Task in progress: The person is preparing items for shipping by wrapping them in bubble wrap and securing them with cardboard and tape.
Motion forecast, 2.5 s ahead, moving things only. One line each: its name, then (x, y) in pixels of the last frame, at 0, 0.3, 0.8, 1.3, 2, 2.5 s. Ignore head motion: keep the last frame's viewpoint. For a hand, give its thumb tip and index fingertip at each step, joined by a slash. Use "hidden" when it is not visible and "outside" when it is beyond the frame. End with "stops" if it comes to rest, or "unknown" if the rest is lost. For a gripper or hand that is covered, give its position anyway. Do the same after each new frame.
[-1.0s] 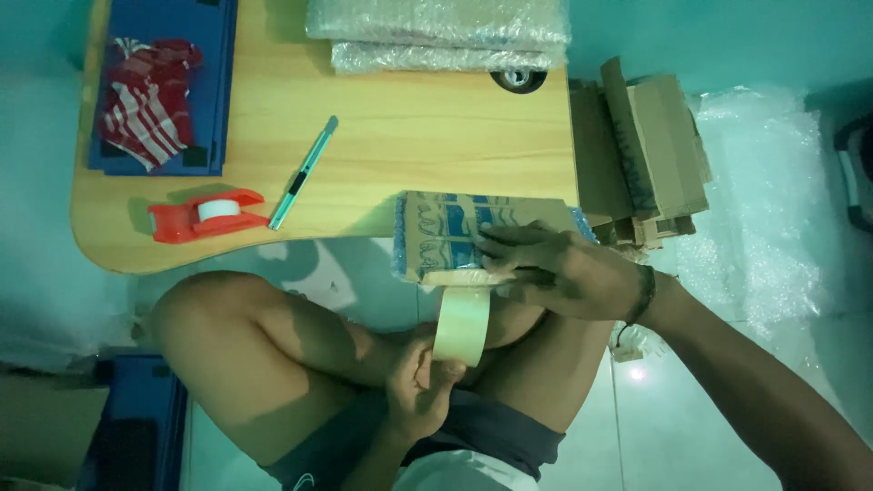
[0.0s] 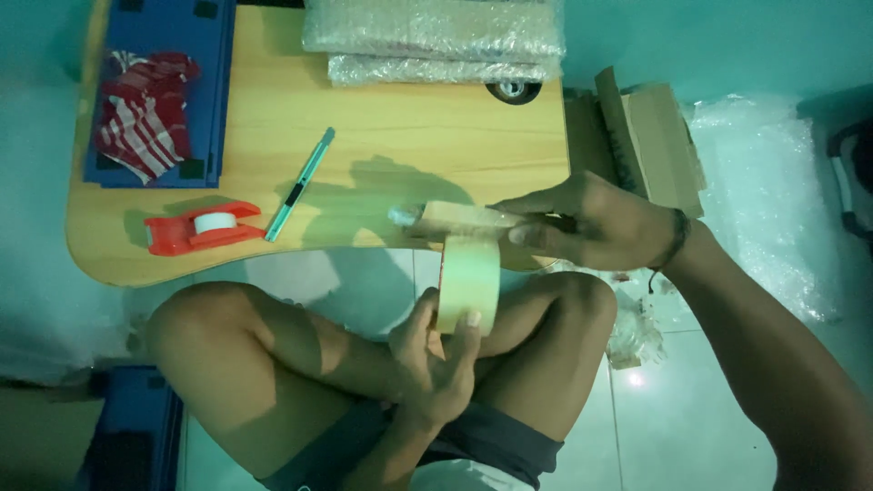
cardboard and bubble-wrap package: (484, 222) (487, 209) (483, 211) (480, 212) (483, 204) (484, 199)
roll of clear packing tape: (468, 286) (462, 271) (464, 271) (473, 279) (473, 265) (475, 262)
left hand: (472, 319)/(469, 304) (468, 292)/(465, 279) (472, 276)/(475, 277) (485, 283)/(481, 297) (331, 212)/(305, 191) (283, 215)/(285, 182)
right hand: (532, 241)/(503, 215) (526, 225)/(507, 204) (481, 201)/(527, 207) (473, 205)/(529, 211) (477, 186)/(524, 208) (476, 182)/(527, 205)

